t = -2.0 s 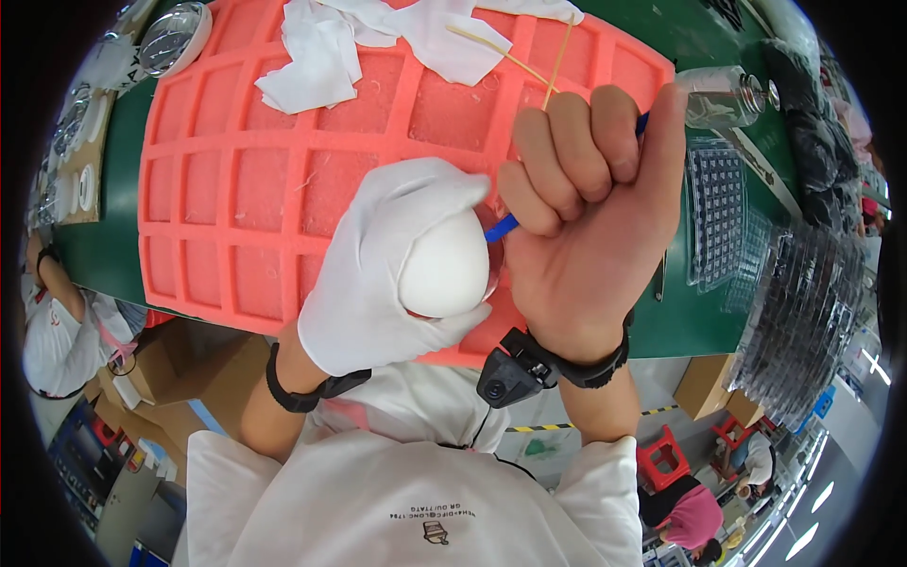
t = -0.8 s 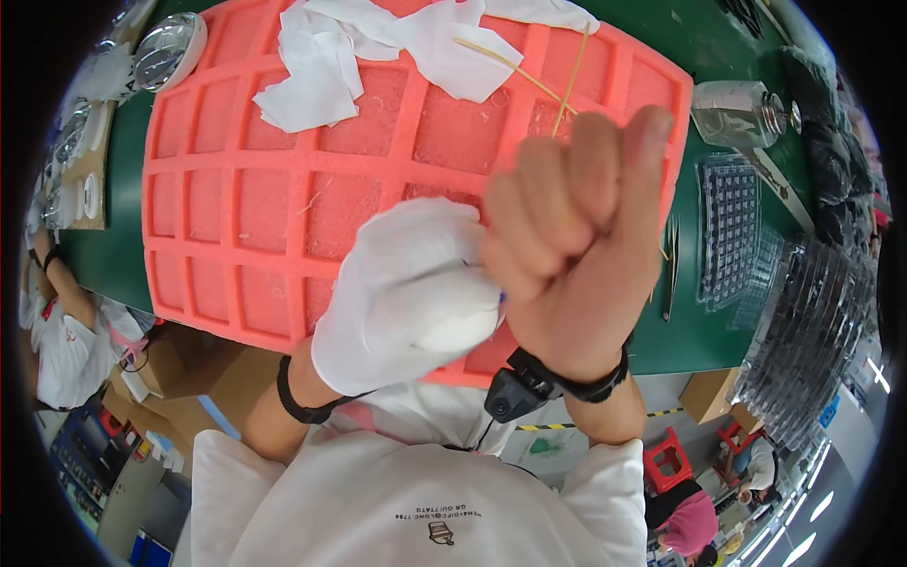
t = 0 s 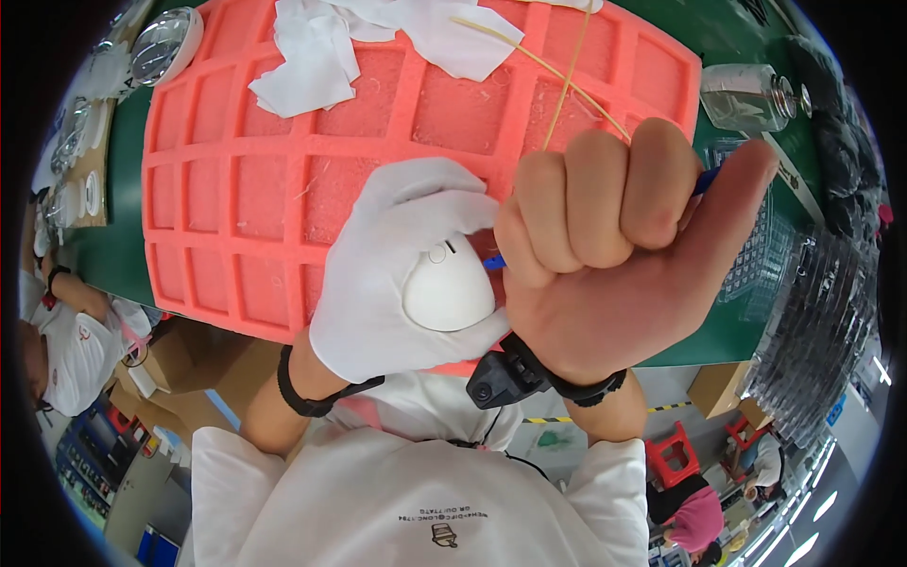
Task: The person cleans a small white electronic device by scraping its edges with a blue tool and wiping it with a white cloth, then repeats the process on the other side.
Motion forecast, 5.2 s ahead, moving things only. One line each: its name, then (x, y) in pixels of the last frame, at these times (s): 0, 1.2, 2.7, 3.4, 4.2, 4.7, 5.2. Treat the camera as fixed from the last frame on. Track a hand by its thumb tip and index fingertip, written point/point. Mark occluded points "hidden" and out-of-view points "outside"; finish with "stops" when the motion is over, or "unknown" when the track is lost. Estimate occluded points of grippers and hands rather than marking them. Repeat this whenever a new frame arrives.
white round device with clear dome: (452, 282) (448, 267) (452, 257) (451, 256) (453, 265) (448, 264) (455, 269)
blue plastic pry tool: (602, 221) (486, 247) (523, 350) (524, 325) (515, 308) (572, 301) (512, 329)
left hand: (488, 307)/(489, 215) (486, 298)/(483, 207) (468, 285)/(494, 196) (474, 278)/(500, 197) (464, 279)/(490, 208) (480, 272)/(488, 208) (446, 220)/(471, 197)
right hand: (762, 162)/(642, 244) (779, 182)/(633, 246) (510, 334)/(516, 319) (523, 325)/(529, 295) (526, 327)/(526, 289) (570, 306)/(576, 275) (517, 335)/(511, 308)

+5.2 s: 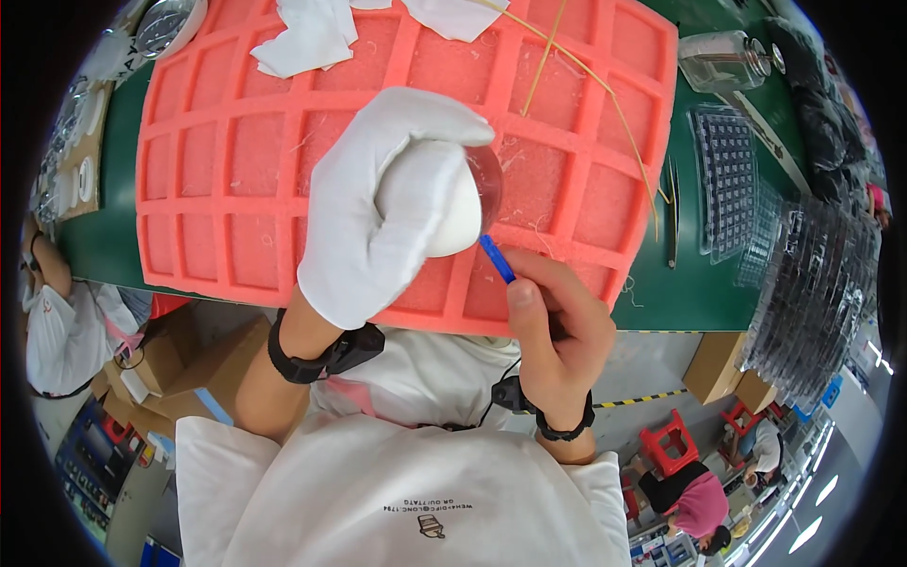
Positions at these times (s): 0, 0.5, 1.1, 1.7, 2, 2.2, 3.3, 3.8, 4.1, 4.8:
white round device with clear dome: (453, 201) (426, 173) (447, 202) (446, 197) (448, 193) (445, 196) (443, 194) (436, 195) (442, 190) (445, 195)
blue plastic pry tool: (510, 278) (475, 286) (643, 254) (591, 112) (491, 181) (473, 188) hidden hidden hidden hidden
left hand: (444, 153)/(469, 131) (454, 181)/(479, 134) (455, 231)/(469, 131) (494, 235)/(478, 122) (489, 228)/(477, 123) (488, 238)/(465, 124) (490, 235)/(462, 121) (488, 230)/(463, 122) (482, 232)/(464, 125) (471, 239)/(459, 117)
right hand: (517, 283)/(509, 257) (490, 285)/(478, 269) (677, 295)/(653, 242) (747, 63)/(617, 92) (698, 57)/(627, 128) (703, 56)/(618, 136) unknown

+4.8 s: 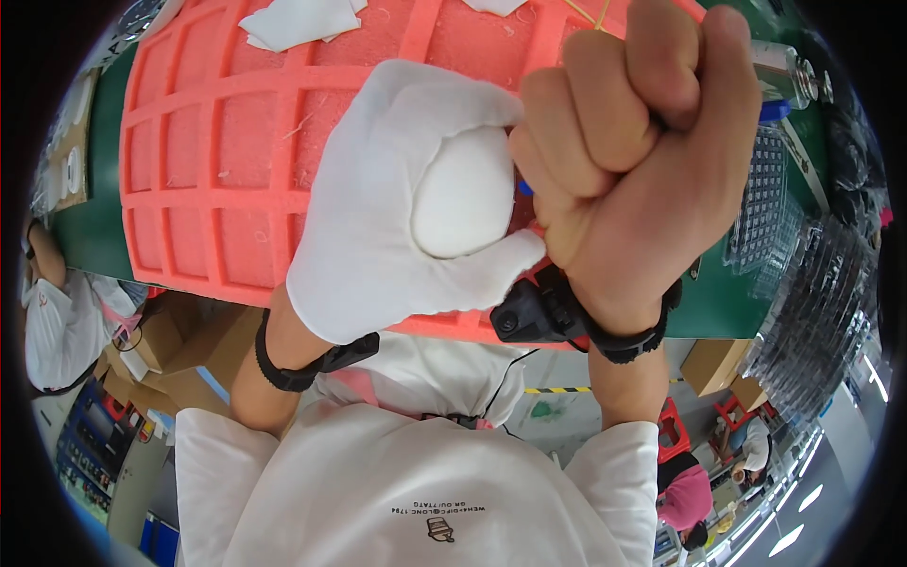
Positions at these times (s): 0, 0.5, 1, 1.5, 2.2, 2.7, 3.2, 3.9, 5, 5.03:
white round device with clear dome: (468, 193) (467, 190) (463, 186) (454, 193) (474, 210) (475, 176) (535, 247) (553, 213) (477, 132) (459, 138)
blue plastic pry tool: hidden hidden (633, 134) (652, 158) (639, 182) (690, 134) (716, 222) (629, 194) (615, 191) (609, 185)
left hand: (493, 242)/(490, 104) (493, 241)/(482, 101) (489, 230)/(502, 118) (468, 150)/(504, 129) (455, 127)/(504, 133) (506, 150)/(503, 115) (540, 264)/(550, 190) (546, 222)/(547, 157) (534, 194)/(488, 66) (524, 196)/(475, 64)

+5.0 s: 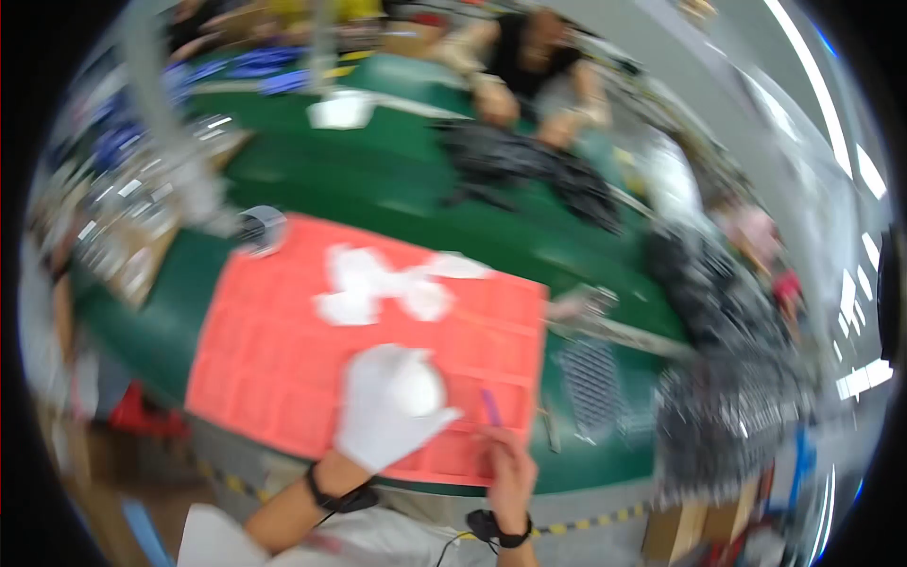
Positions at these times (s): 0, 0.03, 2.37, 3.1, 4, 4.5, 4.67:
white round device with clear dome: (417, 387) (409, 389) (391, 385) (422, 399) (427, 410) stops
blue plastic pry tool: (492, 412) (487, 410) (474, 392) (461, 441) (448, 418) (453, 417) (445, 404)
left hand: (443, 415)/(422, 359) (438, 417)/(417, 358) (392, 415)/(397, 365) (439, 426)/(427, 362) (438, 430)/(446, 383) stops
right hand: (498, 445)/(484, 434) (494, 445)/(480, 434) (459, 414)/(466, 389) (460, 447)/(459, 411) (473, 449)/(454, 408) (473, 449)/(456, 409) (466, 438)/(449, 399)

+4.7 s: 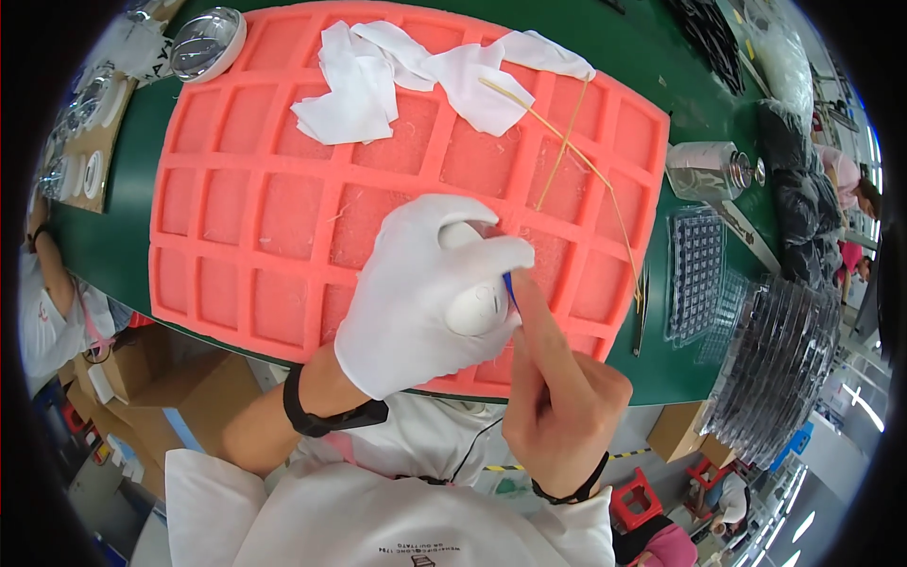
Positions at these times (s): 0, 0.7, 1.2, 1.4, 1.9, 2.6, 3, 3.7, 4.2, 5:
blue plastic pry tool: (510, 291) (522, 308) (522, 332) (507, 284) (502, 289) (504, 311) (505, 323) (519, 327) (519, 309) (527, 311)
right hand: (536, 349)/(521, 288) (538, 353)/(526, 293) (545, 367)/(530, 313) (536, 343)/(523, 283) (534, 339)/(519, 284) (547, 355)/(532, 309) (531, 373)/(524, 320) (543, 368)/(529, 313) (547, 362)/(527, 305) (553, 339)/(533, 285)

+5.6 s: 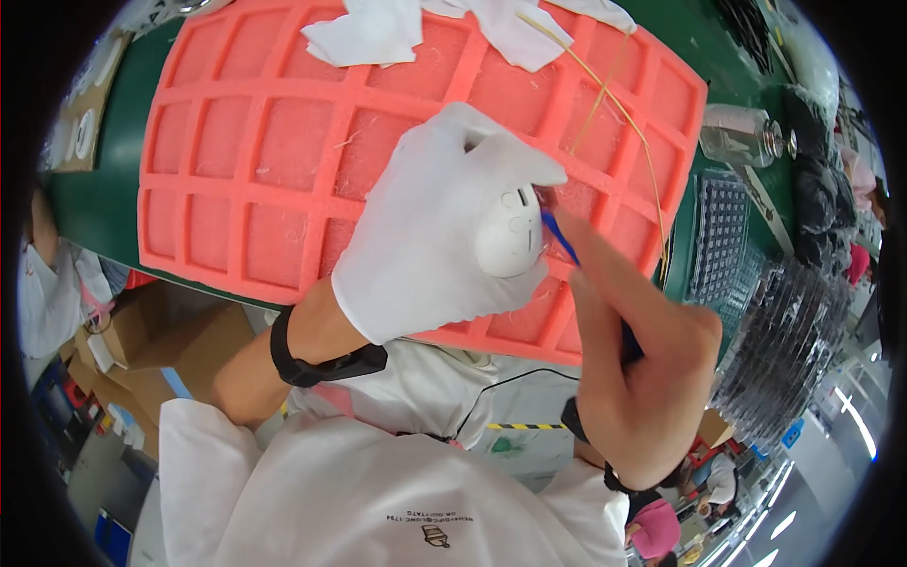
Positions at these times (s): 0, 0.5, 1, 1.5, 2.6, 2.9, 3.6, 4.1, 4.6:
white round device with clear dome: (512, 231) (496, 223) (501, 226) (490, 223) (479, 236) (478, 224) (486, 232) (489, 236) (486, 241)
blue plastic pry tool: (567, 248) (542, 247) (554, 247) (540, 240) (727, 325) (684, 101) (611, 131) (527, 228) (521, 211)
left hand: (505, 243)/(556, 176) (518, 250)/(549, 174) (518, 251)/(548, 175) (508, 248)/(545, 170) (497, 269)/(526, 181) (502, 271)/(521, 187) (525, 295)/(514, 166) (516, 268)/(520, 171) (530, 274)/(513, 173)
right hand: (591, 275)/(568, 216) (596, 300)/(567, 240) (594, 283)/(567, 228) (582, 276)/(556, 225) (728, 326)/(696, 249) (807, 172)/(697, 195) (698, 62)/(675, 150) (685, 77)/(667, 152) (682, 92)/(667, 170)

